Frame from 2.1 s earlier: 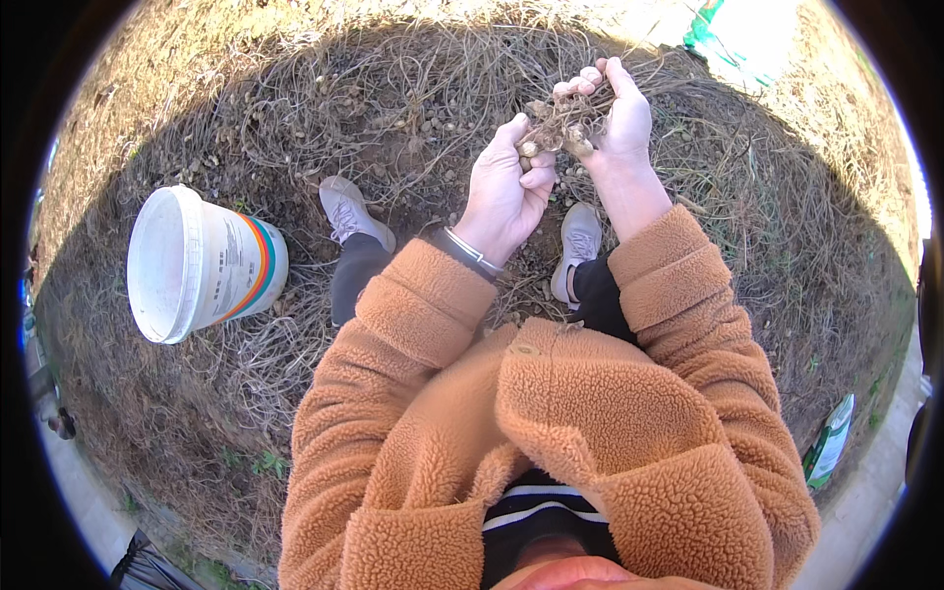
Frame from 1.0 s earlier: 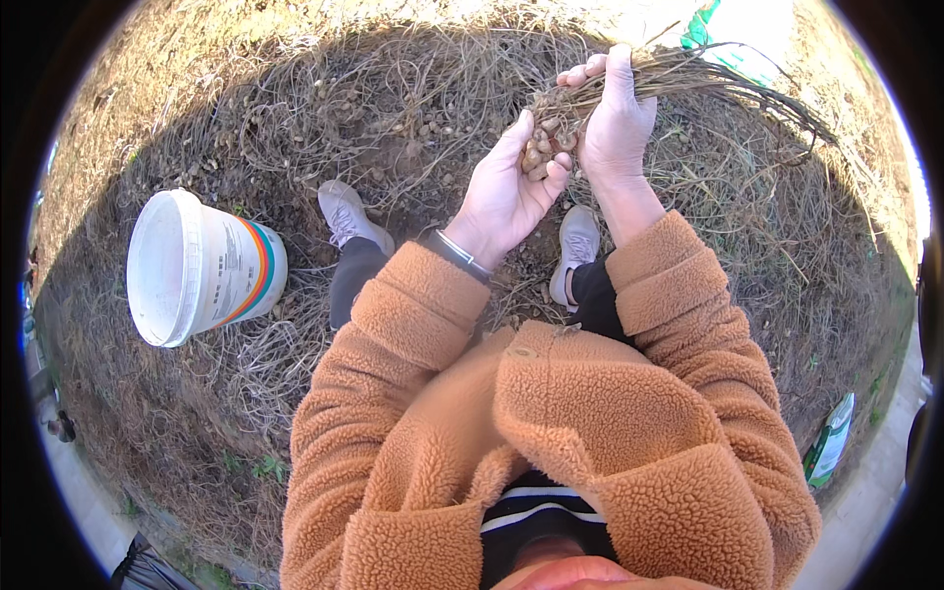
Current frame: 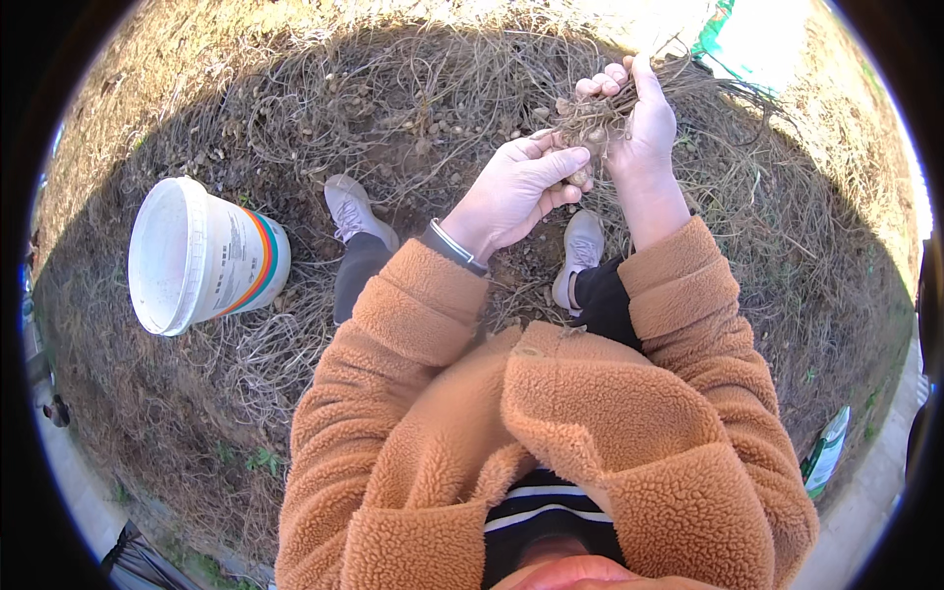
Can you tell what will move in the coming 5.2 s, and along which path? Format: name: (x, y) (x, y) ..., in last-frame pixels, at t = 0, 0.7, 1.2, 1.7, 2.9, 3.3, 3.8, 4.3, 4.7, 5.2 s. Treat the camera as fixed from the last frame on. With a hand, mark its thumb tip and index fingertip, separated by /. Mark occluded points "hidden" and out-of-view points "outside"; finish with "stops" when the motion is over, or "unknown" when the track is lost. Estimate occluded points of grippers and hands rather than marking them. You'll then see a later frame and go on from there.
dried peanut plant: (612, 106) (658, 101) (801, 218) hidden hidden hidden hidden hidden hidden hidden
dried peanut plant: hidden hidden hidden hidden (646, 197) (762, 181) (697, 162) (601, 106) (632, 114) (637, 115)
handful of peanuts: (578, 178) (161, 214) hidden hidden hidden hidden hidden hidden hidden hidden
left hand: (575, 147)/(590, 145) (142, 208)/(153, 196) (203, 184)/(205, 180) (426, 121)/(434, 107) (481, 151)/(493, 148) (451, 137)/(460, 132) (478, 141)/(521, 145) (538, 150)/(572, 148) (562, 150)/(571, 175) (559, 146)/(580, 149)
right hand: (643, 59)/(630, 65) (686, 66)/(673, 73) (815, 181)/(801, 169) (742, 452)/(738, 457) (661, 185)/(661, 189) (797, 179)/(787, 172) (745, 78)/(715, 74) (638, 36)/(607, 36) (678, 37)/(645, 28) (690, 46)/(662, 39)

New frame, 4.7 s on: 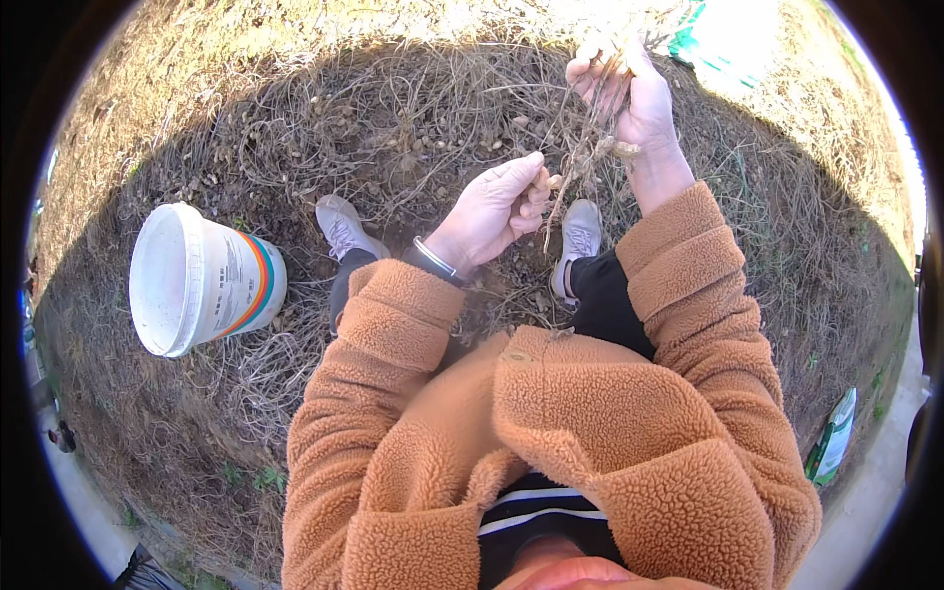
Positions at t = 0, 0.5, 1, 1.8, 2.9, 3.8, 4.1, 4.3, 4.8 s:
dried peanut plant: (597, 115) (604, 116) (594, 110) (600, 112) (586, 91) hidden hidden hidden hidden
dried peanut plant: hidden hidden hidden hidden hidden hidden hidden (554, 107) (556, 86)
handful of peanuts: (550, 181) (538, 177) (520, 183) hidden hidden (437, 172) (444, 173) hidden hidden
left hand: (532, 156)/(542, 180) (528, 153)/(548, 154) (514, 148)/(540, 151) (536, 171)/(553, 179) (545, 171)/(567, 170) (431, 155)/(446, 148) (441, 158)/(453, 150) (451, 156)/(462, 153) (462, 161)/(470, 160)
right hand: (638, 34)/(603, 29) (651, 41)/(623, 38) (644, 36)/(610, 25) (642, 32)/(618, 40) (641, 33)/(618, 35) (781, 460)/(773, 471) (753, 275)/(759, 273) (613, 160)/(617, 151) (544, 117)/(564, 111)

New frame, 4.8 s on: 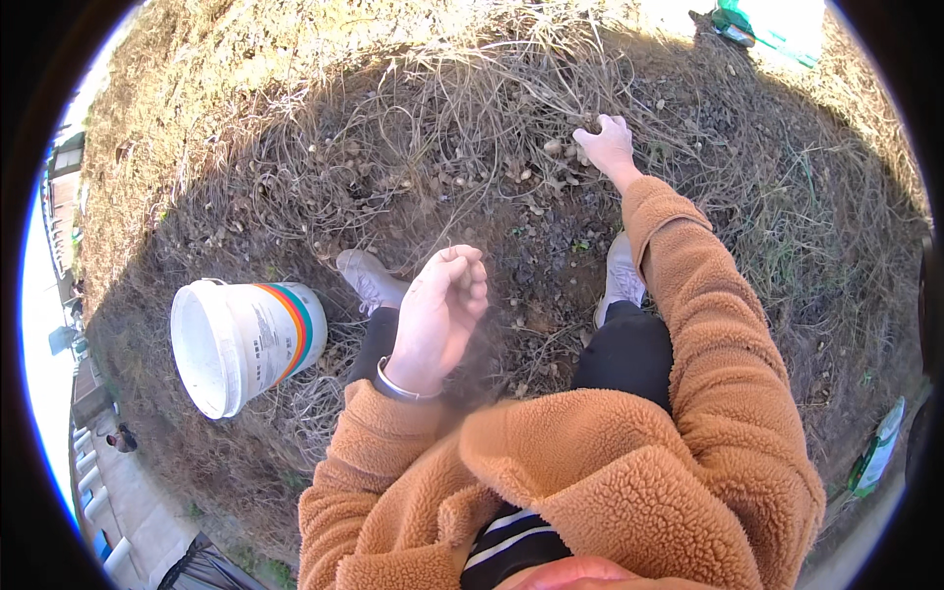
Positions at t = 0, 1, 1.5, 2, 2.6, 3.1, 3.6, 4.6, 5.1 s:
dried peanut plant: (575, 128) outside (294, 517) (297, 478) (325, 460) (320, 428) (293, 426) (344, 454) (330, 445)
handful of peanuts: hidden hidden (443, 291) (459, 270) (478, 279) hidden hidden (470, 269) (465, 256)
left hand: (459, 259)/(470, 254) (431, 253)/(449, 254) (403, 246)/(447, 228) (415, 228)/(455, 217) (422, 204)/(450, 231) (426, 209)/(456, 204) (414, 211)/(432, 214) (444, 222)/(479, 225) (477, 242)/(477, 212)
right hand: (577, 134)/(600, 121) (657, 96)/(602, 111) (448, 203)/(443, 205) (419, 232)/(458, 212) (425, 230)/(433, 228) (422, 224)/(450, 207) (428, 214)/(449, 198) (514, 123)/(478, 146) (480, 140)/(471, 159)

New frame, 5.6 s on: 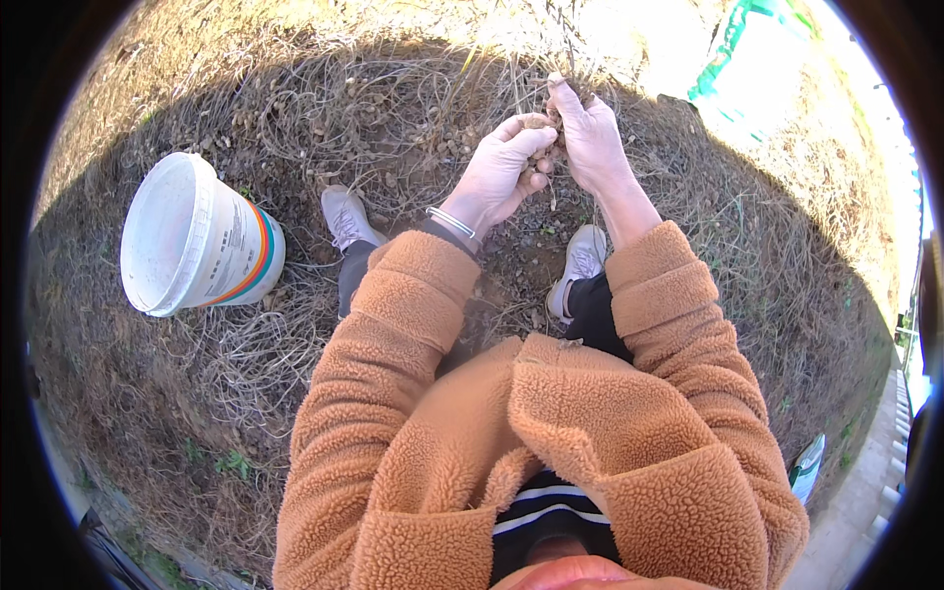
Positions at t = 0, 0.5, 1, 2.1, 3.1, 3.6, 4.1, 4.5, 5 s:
dried peanut plant: (555, 115) (557, 120) (545, 124) (637, 116) (678, 117) (595, 139) (717, 189) hidden hidden
handful of peanuts: (537, 156) (542, 163) (528, 151) (136, 232) hidden hidden hidden hidden hidden
left hand: (549, 130)/(548, 125) (552, 139)/(552, 131) (545, 140)/(538, 140) (122, 223)/(128, 227) (540, 141)/(553, 147) (548, 132)/(560, 144) (548, 139)/(556, 147) (496, 126)/(496, 117) (520, 143)/(523, 138)
right hand: (561, 79)/(552, 104) (560, 95)/(553, 116) (545, 94)/(560, 114) (642, 85)/(636, 101) (694, 90)/(689, 122) (599, 123)/(578, 124) (736, 170)/(723, 163) (787, 467)/(782, 456) (669, 168)/(675, 163)

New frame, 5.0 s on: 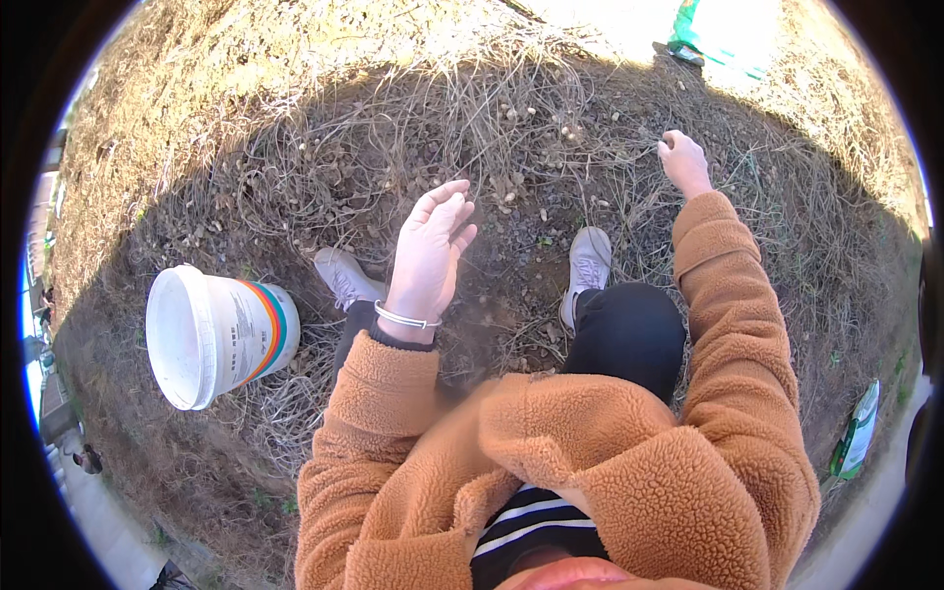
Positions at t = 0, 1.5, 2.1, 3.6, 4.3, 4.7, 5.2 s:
dried peanut plant: (568, 125) (557, 91) (571, 54) (335, 451) (332, 435) (369, 418) (355, 418)
left hand: (453, 197)/(459, 185) (478, 201)/(492, 194) (482, 198)/(497, 189) (525, 196)/(552, 200) (517, 194)/(537, 206) (521, 200)/(534, 205) (536, 225)/(547, 232)
right hand: (660, 144)/(666, 136) (552, 127)/(561, 111) (601, 86)/(607, 93) (527, 171)/(516, 182) (532, 156)/(508, 174) (546, 144)/(525, 160) (553, 138)/(535, 155)

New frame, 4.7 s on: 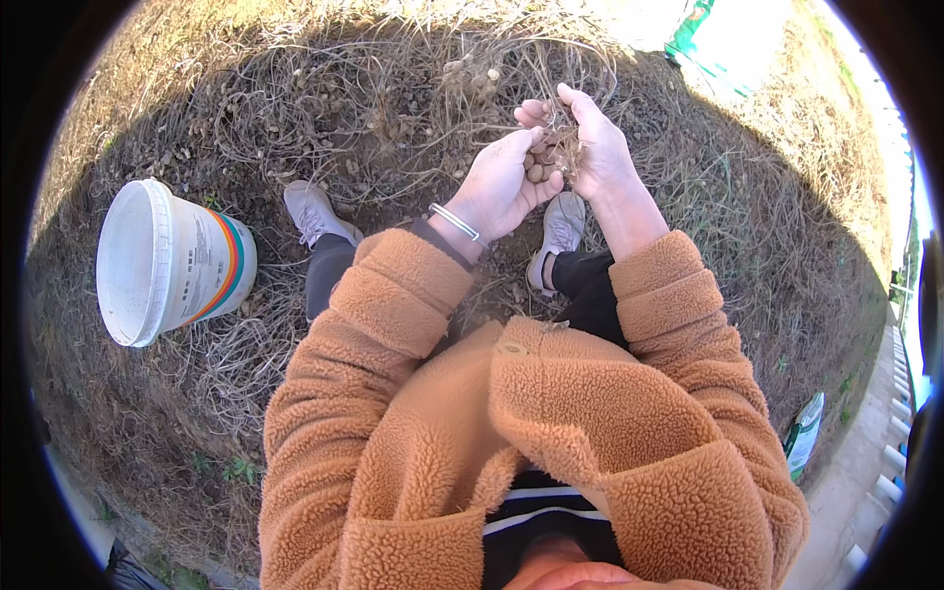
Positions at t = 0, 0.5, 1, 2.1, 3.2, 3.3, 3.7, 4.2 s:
dried peanut plant: (562, 130) (566, 127) (594, 116) hidden hidden hidden hidden hidden
peanut plant with soil clump: (472, 80) (472, 80) (472, 80) (554, 163) (549, 151) (534, 152) (526, 156) (524, 157)
handful of peanuts: (537, 165) (538, 181) (538, 221) hidden (501, 143) (503, 145) hidden hidden
left hand: (537, 131)/(549, 137) (548, 155)/(559, 162) (564, 199)/(571, 216) (533, 122)/(527, 134) (495, 99)/(530, 115) (495, 101)/(531, 112) (502, 117)/(532, 125) (499, 109)/(548, 118)
right hand: (569, 88)/(544, 99) (575, 84)/(555, 97) (601, 77)/(586, 90) (651, 132)/(676, 123) (555, 88)/(536, 97) (547, 88)/(533, 98) (543, 87)/(506, 90) (552, 76)/(501, 74)

